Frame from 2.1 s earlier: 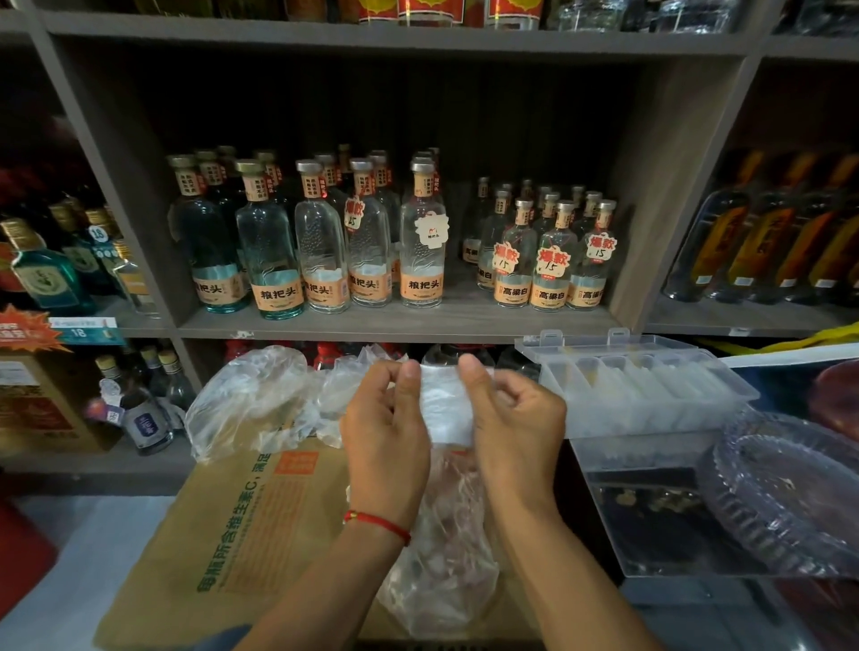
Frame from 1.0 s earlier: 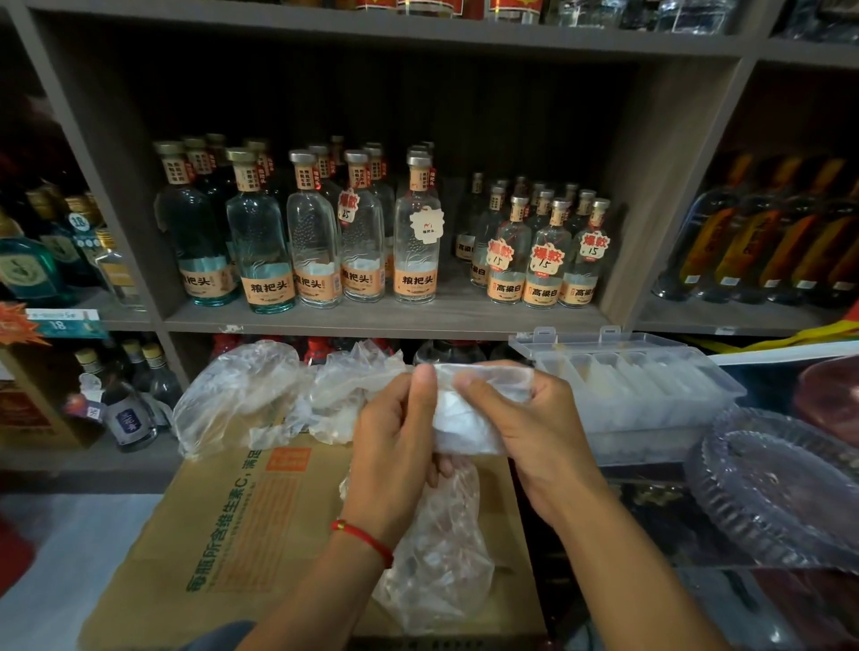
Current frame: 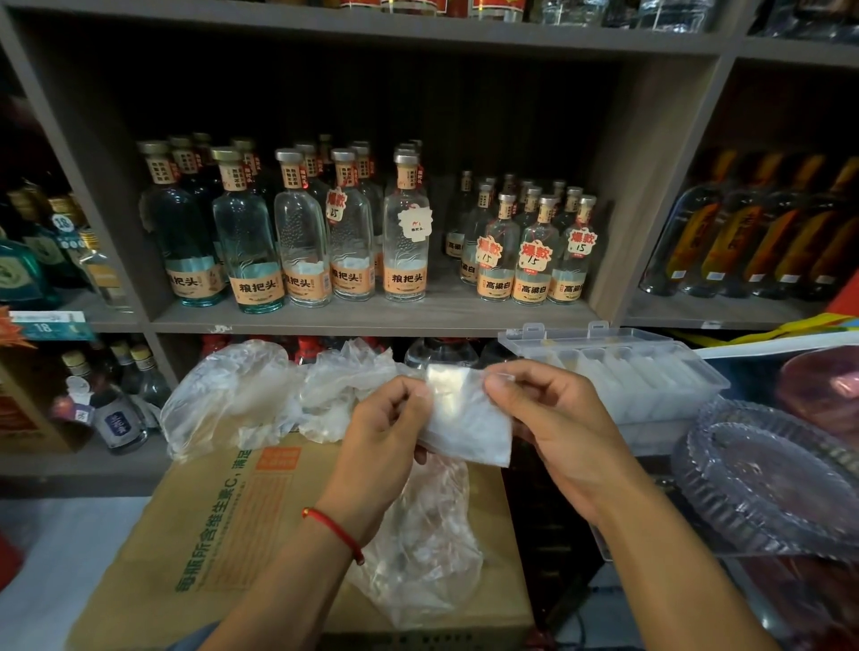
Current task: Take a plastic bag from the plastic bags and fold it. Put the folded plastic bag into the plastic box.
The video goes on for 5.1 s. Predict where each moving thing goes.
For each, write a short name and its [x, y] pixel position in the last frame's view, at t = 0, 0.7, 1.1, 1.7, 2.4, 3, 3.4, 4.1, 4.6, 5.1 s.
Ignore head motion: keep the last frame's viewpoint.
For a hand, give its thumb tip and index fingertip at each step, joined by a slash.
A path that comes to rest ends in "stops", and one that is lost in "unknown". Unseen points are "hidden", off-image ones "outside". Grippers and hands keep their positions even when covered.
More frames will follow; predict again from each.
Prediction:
translucent white plastic bag: [466, 417] [483, 432] [473, 435] [467, 410] [454, 406] [474, 417] [534, 406] [579, 362] [559, 365] [560, 377]
left hand: [424, 389]/[436, 415] [448, 381]/[498, 402] [503, 467]/[512, 479] [439, 392]/[458, 419] [425, 381]/[443, 401] [454, 387]/[471, 409] [528, 373]/[538, 396] [571, 345]/[573, 346] [560, 339]/[581, 325] [560, 348]/[584, 356]
right hand: [492, 378]/[478, 370] [473, 393]/[475, 363] [471, 397]/[459, 387] [460, 370]/[464, 405] [472, 368]/[453, 421] [484, 397]/[468, 400] [558, 400]/[549, 408] [619, 369]/[616, 381] [598, 364]/[597, 373] [598, 375]/[600, 377]

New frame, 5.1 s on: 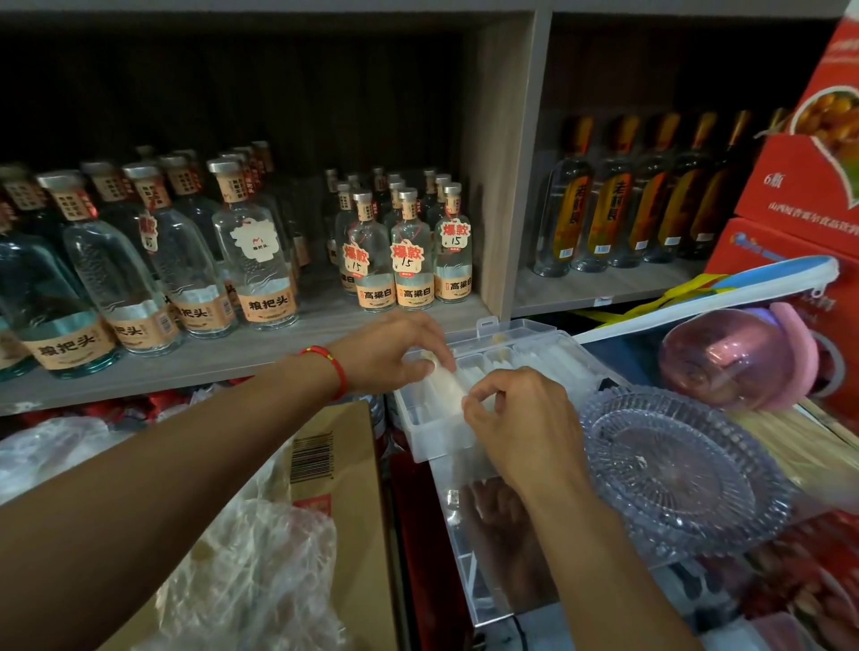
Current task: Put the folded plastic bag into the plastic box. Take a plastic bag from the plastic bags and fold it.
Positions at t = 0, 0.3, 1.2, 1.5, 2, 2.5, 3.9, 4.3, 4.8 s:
translucent white plastic bag: [251, 580] [251, 580] [251, 580] [251, 580] [240, 586] [243, 590] outside [176, 602] [135, 616]
left hand: [430, 363]/[457, 367] [427, 361]/[454, 376] [380, 336]/[401, 348] [192, 511]/[217, 485] [162, 565]/[159, 592] [227, 643]/[214, 527] [205, 583]/[206, 509] [91, 514]/[100, 508] [41, 519]/[67, 508]
right hand: [465, 391]/[469, 392] [464, 398]/[456, 401] [476, 400]/[461, 387] [278, 564]/[285, 525] [270, 553]/[281, 558] [286, 521]/[302, 570] [172, 541]/[187, 508] [257, 518]/[237, 535] [259, 536]/[298, 548]

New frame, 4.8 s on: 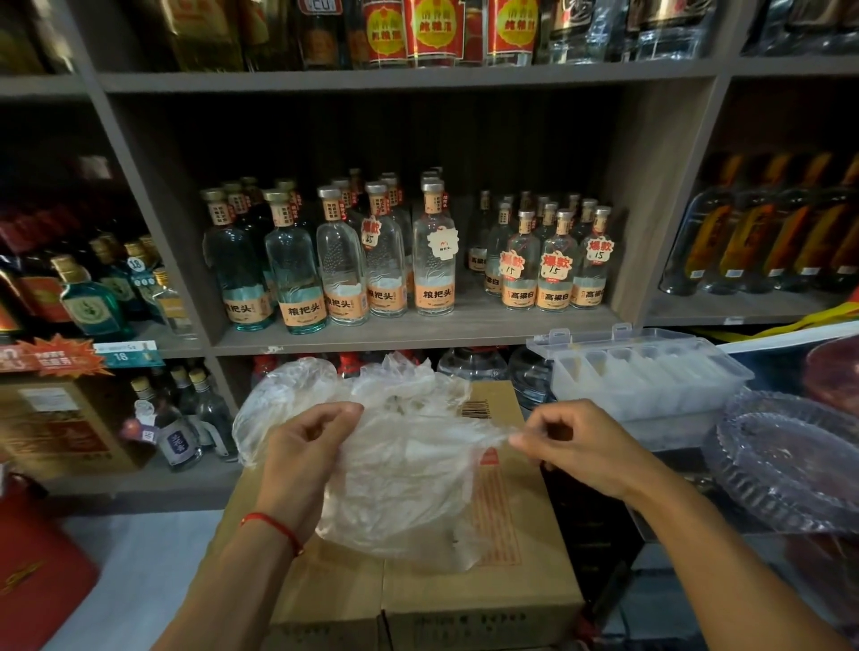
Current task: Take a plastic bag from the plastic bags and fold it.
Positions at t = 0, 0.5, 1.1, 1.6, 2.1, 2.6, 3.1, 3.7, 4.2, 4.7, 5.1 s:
translucent white plastic bag: [407, 481] [400, 468] [409, 470] [406, 480] [427, 519] [418, 527] [431, 531] [427, 515] [415, 462] [430, 439] [440, 389]
left hand: [356, 407]/[361, 406] [317, 399]/[330, 420] [327, 400]/[335, 410] [327, 407]/[334, 422] [353, 540]/[356, 521] [347, 624]/[344, 566] [327, 559]/[336, 566] [306, 511]/[325, 523] [307, 409]/[319, 436] [428, 318]/[422, 337] [359, 344]/[380, 361]
right hand: [505, 437]/[523, 453] [523, 433]/[522, 438] [538, 427]/[539, 416] [556, 400]/[546, 410] [520, 546]/[486, 526] [538, 549]/[531, 547] [554, 506]/[538, 501] [562, 473]/[555, 477] [569, 412]/[562, 410] [471, 403]/[457, 382] [488, 355]/[481, 380]

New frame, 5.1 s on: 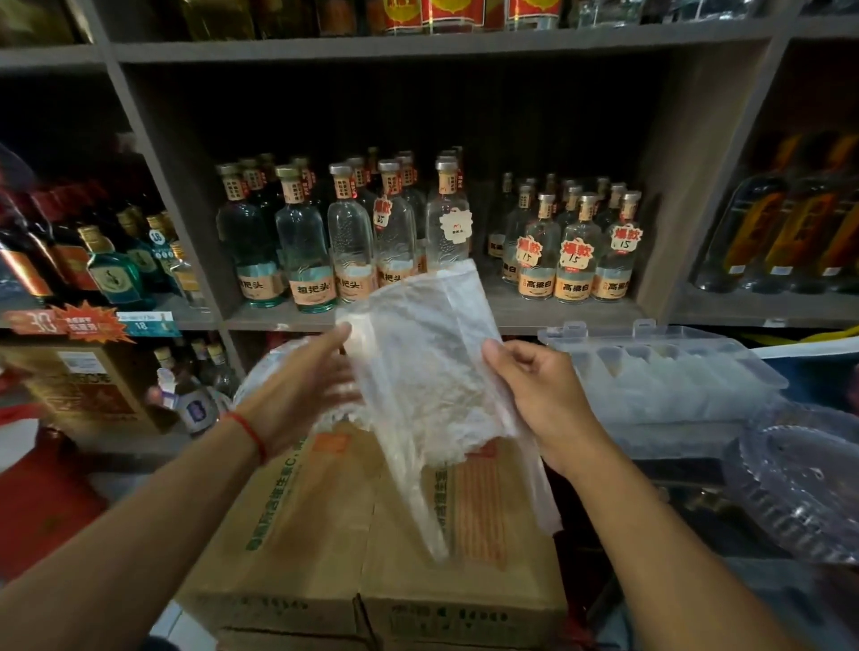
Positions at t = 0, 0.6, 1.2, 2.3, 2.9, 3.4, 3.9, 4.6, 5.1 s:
translucent white plastic bag: [432, 376] [428, 391] [413, 396] [419, 438] [419, 424] [437, 476] [406, 425] [419, 440] [425, 462]
left hand: [351, 324]/[375, 344] [369, 385]/[357, 343] [348, 375]/[350, 368] [348, 366]/[346, 405] [338, 352]/[359, 365] [404, 419]/[413, 387] [344, 383]/[353, 369] [380, 414]/[380, 416] [403, 434]/[404, 435]
right hand: [485, 344]/[477, 370] [494, 375]/[501, 326] [490, 376]/[487, 372] [478, 356]/[493, 409] [488, 347]/[494, 392] [456, 368]/[454, 398] [458, 395]/[484, 343] [466, 413]/[471, 393] [430, 447]/[431, 414]

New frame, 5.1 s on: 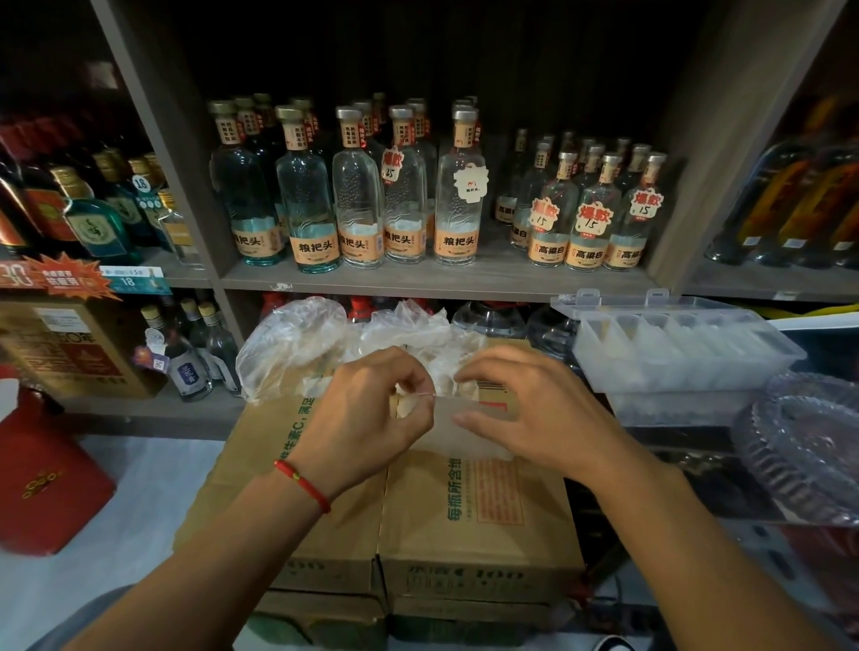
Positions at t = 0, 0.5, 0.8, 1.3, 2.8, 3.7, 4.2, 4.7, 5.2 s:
translucent white plastic bag: [450, 427] [504, 425] [497, 428] [484, 410] [464, 402] [461, 385] [463, 371] [474, 374] [466, 361]
left hand: [426, 398]/[427, 399] [443, 398]/[450, 391] [441, 391]/[446, 387] [454, 385]/[451, 357] [426, 375]/[445, 357] [424, 348]/[431, 385] [436, 338]/[442, 372] [441, 340]/[452, 369] [421, 324]/[430, 360]
right hand: [455, 412]/[454, 379] [501, 379]/[493, 363] [489, 363]/[488, 358] [463, 375]/[469, 363] [451, 397]/[452, 354] [448, 356]/[473, 340] [480, 330]/[480, 384] [456, 333]/[464, 361] [533, 312]/[507, 347]

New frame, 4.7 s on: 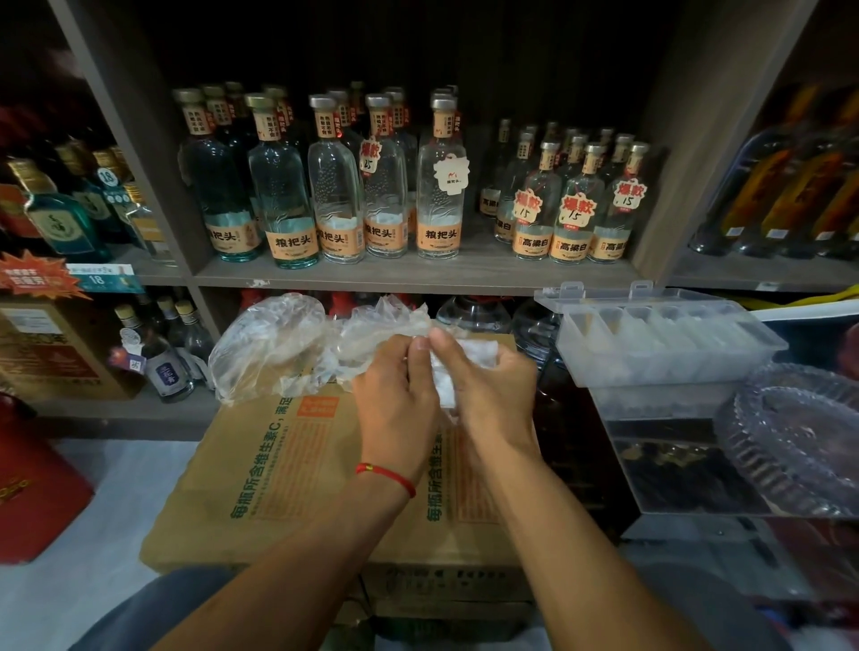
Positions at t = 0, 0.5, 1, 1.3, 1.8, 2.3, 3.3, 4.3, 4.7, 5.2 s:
translucent white plastic bag: [452, 370] [443, 358] [469, 367] [466, 370] [466, 371] [487, 407] [506, 377] [570, 381] [617, 383] [647, 381]
left hand: [417, 337]/[429, 366] [396, 320]/[406, 357] [431, 349]/[440, 382] [422, 349]/[436, 370] [429, 354]/[446, 375] [474, 383]/[493, 404] [480, 356]/[505, 385] [546, 353]/[557, 382] [583, 350]/[600, 380] [631, 347]/[628, 374]
right hand: [432, 329]/[443, 358] [511, 306]/[487, 343] [456, 341]/[468, 332] [476, 330]/[471, 332] [494, 345]/[484, 337] [481, 358]/[466, 332] [505, 340]/[507, 357] [594, 355]/[574, 390] [661, 355]/[628, 383] [651, 380]/[653, 366]

